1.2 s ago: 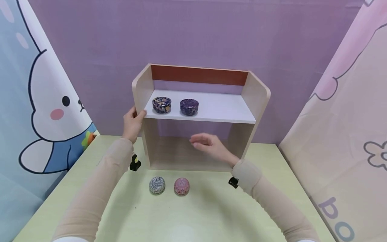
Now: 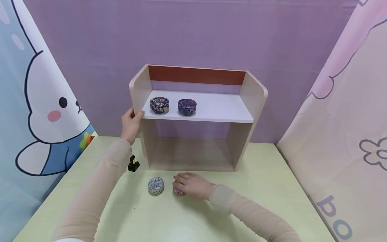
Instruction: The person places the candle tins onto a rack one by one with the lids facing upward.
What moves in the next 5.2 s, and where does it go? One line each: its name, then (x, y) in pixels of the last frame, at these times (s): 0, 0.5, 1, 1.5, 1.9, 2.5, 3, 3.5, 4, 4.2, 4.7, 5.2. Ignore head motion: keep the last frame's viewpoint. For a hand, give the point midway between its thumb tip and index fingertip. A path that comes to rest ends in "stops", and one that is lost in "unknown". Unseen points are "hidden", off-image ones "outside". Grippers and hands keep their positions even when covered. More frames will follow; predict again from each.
pink candle tin with hearts: (179, 190) hidden hidden hidden hidden hidden (190, 177) (193, 171) (196, 169) (195, 169) (195, 166) (199, 161)
right hand: (178, 187) (172, 190) (173, 190) (173, 189) (175, 188) (181, 179) (186, 178) (188, 174) (191, 172) (191, 172) (190, 169) (195, 163)

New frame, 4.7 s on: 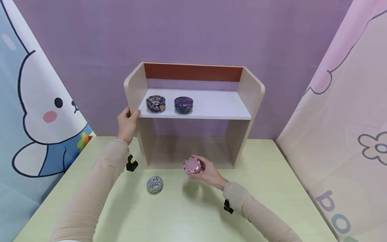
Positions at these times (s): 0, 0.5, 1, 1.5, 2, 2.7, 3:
pink candle tin with hearts: (192, 165) (196, 160) (204, 149) (213, 133) (219, 112) (215, 102) (215, 102)
right hand: (189, 167) (193, 161) (200, 151) (210, 134) (215, 112) (211, 101) (211, 100)

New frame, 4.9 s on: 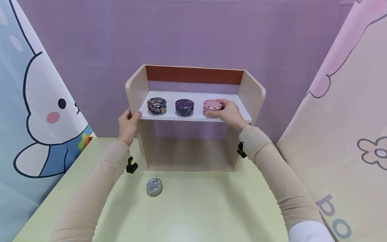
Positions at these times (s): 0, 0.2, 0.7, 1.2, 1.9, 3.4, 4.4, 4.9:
right hand: (209, 107) (208, 107) (208, 107) (209, 106) (215, 98) (191, 150) (168, 177) (156, 185)

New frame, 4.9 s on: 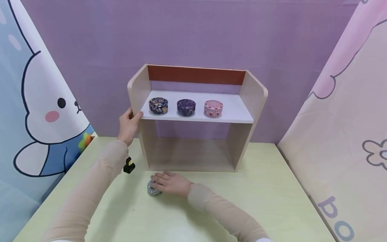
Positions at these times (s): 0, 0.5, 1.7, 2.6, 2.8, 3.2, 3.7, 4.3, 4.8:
gray and white patterned candle tin: (154, 188) hidden hidden (171, 169) (175, 166) (182, 165) (185, 166) (190, 165) (200, 156)
right hand: (157, 186) (149, 191) (152, 187) (170, 169) (172, 167) (177, 166) (181, 167) (186, 165) (197, 156)

